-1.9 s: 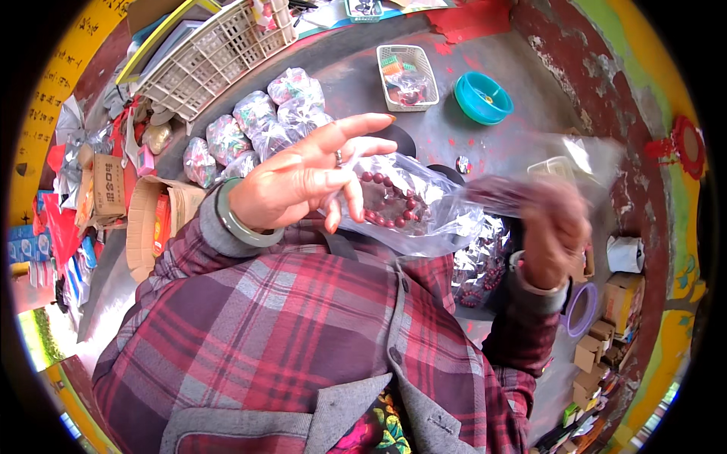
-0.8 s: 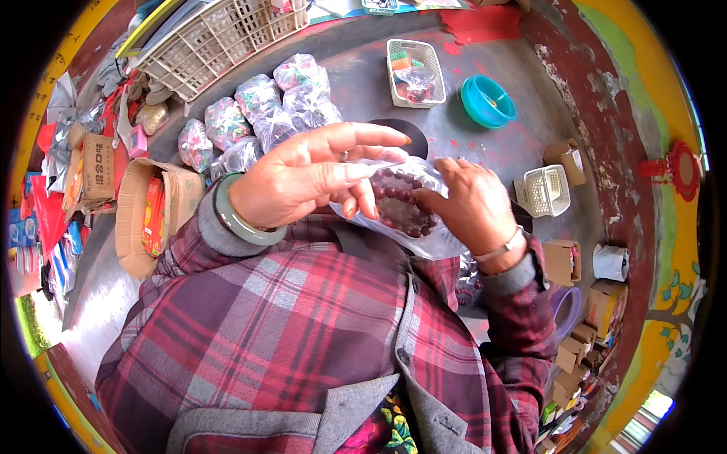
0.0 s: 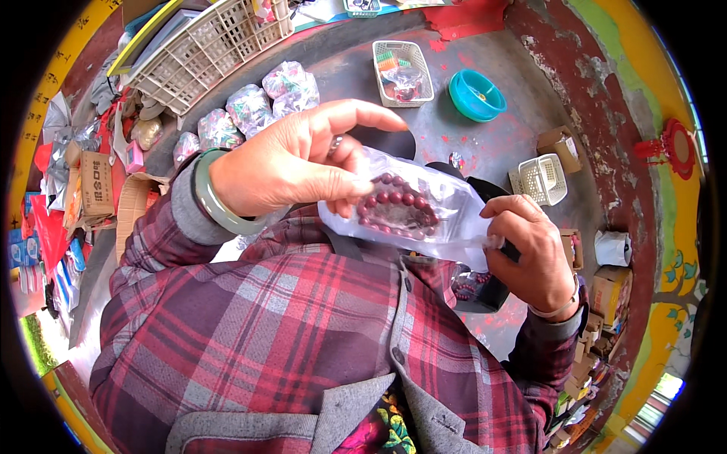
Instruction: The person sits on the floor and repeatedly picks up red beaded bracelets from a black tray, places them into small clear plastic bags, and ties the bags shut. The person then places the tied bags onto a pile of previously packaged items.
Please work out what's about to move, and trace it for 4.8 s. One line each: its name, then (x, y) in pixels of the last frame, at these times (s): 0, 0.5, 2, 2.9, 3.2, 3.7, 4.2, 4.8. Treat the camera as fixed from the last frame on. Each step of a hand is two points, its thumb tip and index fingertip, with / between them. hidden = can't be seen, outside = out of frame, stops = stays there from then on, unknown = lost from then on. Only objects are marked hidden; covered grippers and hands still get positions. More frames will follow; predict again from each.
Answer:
clear plastic bag of red bracelets: (409, 209) (435, 221) (429, 190) (419, 187) stops
red beaded bracelet in clear sleeve: (399, 209) (427, 209) hidden hidden hidden hidden hidden hidden
left hand: (366, 189)/(396, 136) (432, 211)/(454, 185) (452, 204)/(455, 212) (453, 211)/(450, 215) (447, 219)/(446, 219) (451, 218)/(446, 221) (447, 202)/(443, 209) (452, 190)/(452, 199)
right hand: (496, 246)/(502, 238) (495, 233)/(477, 206) (464, 226)/(470, 216) (461, 223)/(458, 228) (455, 228)/(458, 232) (447, 233)/(456, 239) (464, 224)/(492, 198) (446, 214)/(456, 189)

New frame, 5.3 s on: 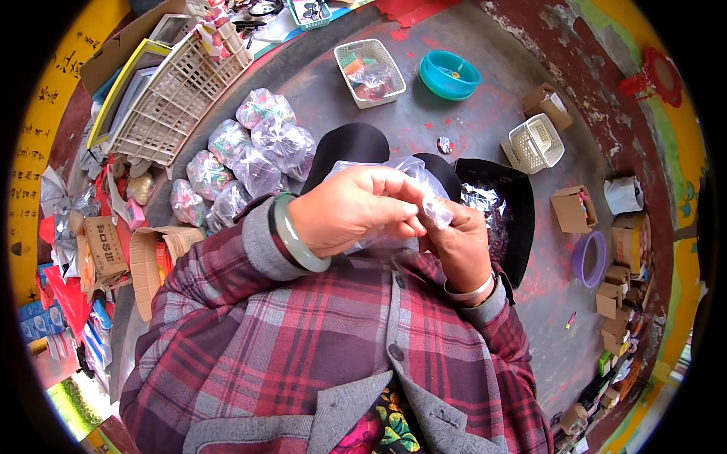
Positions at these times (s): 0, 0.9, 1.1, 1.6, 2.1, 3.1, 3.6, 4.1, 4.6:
clear plastic bag of red bracelets: (389, 197) (385, 189) (383, 193) (372, 222) (378, 218) (374, 211) (379, 207) (381, 206) (372, 211)
left hand: (412, 206)/(431, 201) (415, 244)/(424, 238) (422, 249)/(431, 240) (424, 199)/(433, 184) (392, 198)/(396, 191) (395, 183)/(392, 204) (380, 183)/(379, 174) (361, 179)/(354, 180) (378, 189)/(375, 207)
right hand: (425, 214)/(414, 210) (423, 203)/(410, 199) (409, 223)/(400, 227) (408, 211)/(396, 218) (417, 194)/(402, 214) (401, 218)/(392, 201) (402, 222)/(397, 212) (422, 237)/(419, 226) (419, 200)/(405, 217)

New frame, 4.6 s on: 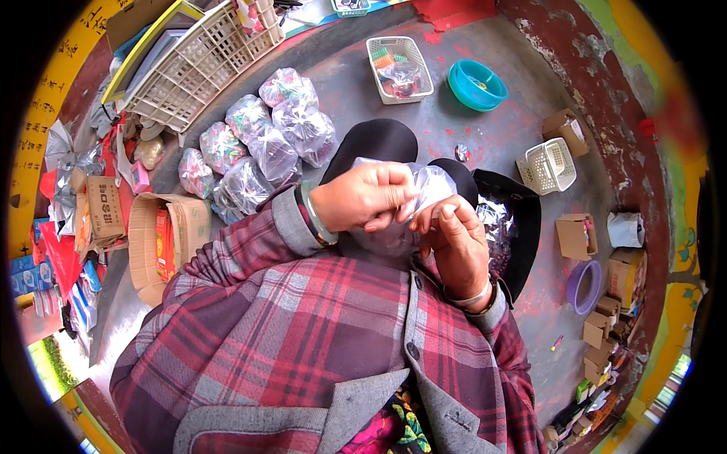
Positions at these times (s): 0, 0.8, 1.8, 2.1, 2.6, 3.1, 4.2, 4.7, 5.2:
clear plastic bag of red bracelets: (402, 209) (405, 206) (397, 198) (393, 196) (395, 206) (397, 201) (388, 203) (390, 206) (374, 200)
left hand: (412, 189)/(406, 206) (419, 216)/(418, 206) (405, 174)/(413, 190) (403, 247)/(408, 244) (409, 211)/(421, 201) (409, 206)/(416, 203) (413, 196)/(418, 192) (413, 190)/(418, 188) (416, 215)/(428, 190)
right hand: (450, 206)/(433, 220) (420, 203)/(423, 199) (413, 210)/(417, 212) (423, 213)/(428, 214) (424, 217)/(435, 203) (426, 207)/(430, 195) (425, 204)/(430, 198) (422, 210)/(423, 205) (462, 224)/(470, 206)

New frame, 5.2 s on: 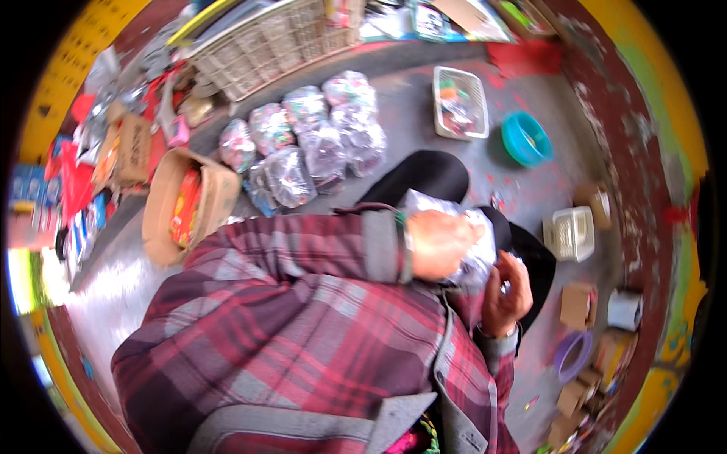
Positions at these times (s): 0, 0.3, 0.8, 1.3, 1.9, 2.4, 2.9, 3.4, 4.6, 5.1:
clear plastic bag of red bracelets: (457, 236) (453, 220) (246, 142) (276, 190) (395, 122) (408, 135) (402, 133) stops
empty clear plastic bag: hidden hidden hidden hidden hidden hidden hidden (247, 240) (242, 245) (249, 168)
left hand: (458, 252)/(474, 232) (465, 237)/(476, 217) (242, 138)/(236, 128) (271, 186)/(266, 183) (395, 111)/(388, 109) (405, 134)/(405, 132) (409, 141)/(401, 135) (270, 255)/(267, 259) (246, 258)/(247, 260) (226, 132)/(239, 121)
right hand: (494, 270)/(506, 256) (515, 265)/(514, 258) (482, 237)/(481, 235) (466, 239)/(466, 237) (497, 248)/(498, 245) (498, 261)/(500, 254) (496, 255)/(498, 248) (490, 236)/(490, 233) (458, 223)/(458, 219) (450, 219)/(451, 217)

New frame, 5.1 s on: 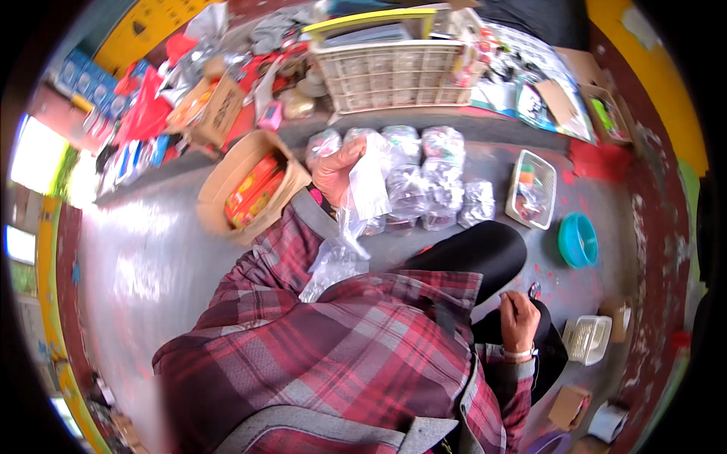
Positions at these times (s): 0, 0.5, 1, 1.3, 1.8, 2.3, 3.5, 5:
empty clear plastic bag: (363, 193) (503, 293) (524, 300) (532, 291) (530, 288) (533, 322) (528, 298) (520, 313)
left hand: (355, 150)/(370, 145) (537, 253)/(549, 263) (489, 220)/(517, 262) (509, 264)/(522, 272) (520, 253)/(536, 257) (536, 299)/(557, 302) (525, 275)/(527, 277) (521, 288)/(516, 276)
right hand: (506, 299)/(507, 297) (531, 296)/(580, 259) (572, 307)/(566, 299) (558, 312)/(557, 300) (558, 330)/(557, 326) (527, 353)/(524, 335) (546, 308)/(533, 314) (561, 327)/(565, 316)

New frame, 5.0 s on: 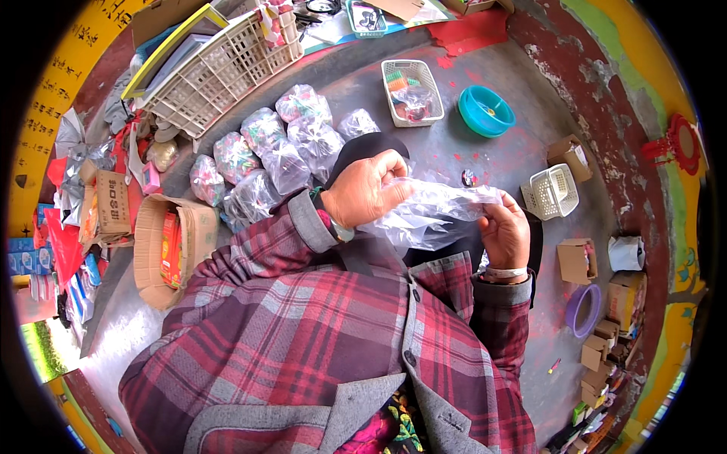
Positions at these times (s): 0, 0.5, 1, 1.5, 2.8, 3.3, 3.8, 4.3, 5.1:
empty clear plastic bag: (429, 212) (433, 211) (431, 197) (440, 193) (421, 221) (422, 216) (427, 210) (439, 153) (433, 205)
left hand: (409, 187)/(399, 179) (391, 193)/(395, 172) (372, 175)/(385, 155) (369, 177)/(357, 180) (407, 212)/(414, 179) (401, 178)/(407, 184) (405, 189)/(412, 196) (398, 121)/(399, 127) (397, 176)/(391, 184)
right hand: (491, 200)/(487, 188) (503, 193)/(488, 198) (496, 202)/(485, 202) (526, 205)/(520, 186) (439, 194)/(435, 208) (434, 203)/(440, 221) (441, 195)/(444, 214) (502, 181)/(494, 174) (494, 230)/(486, 220)

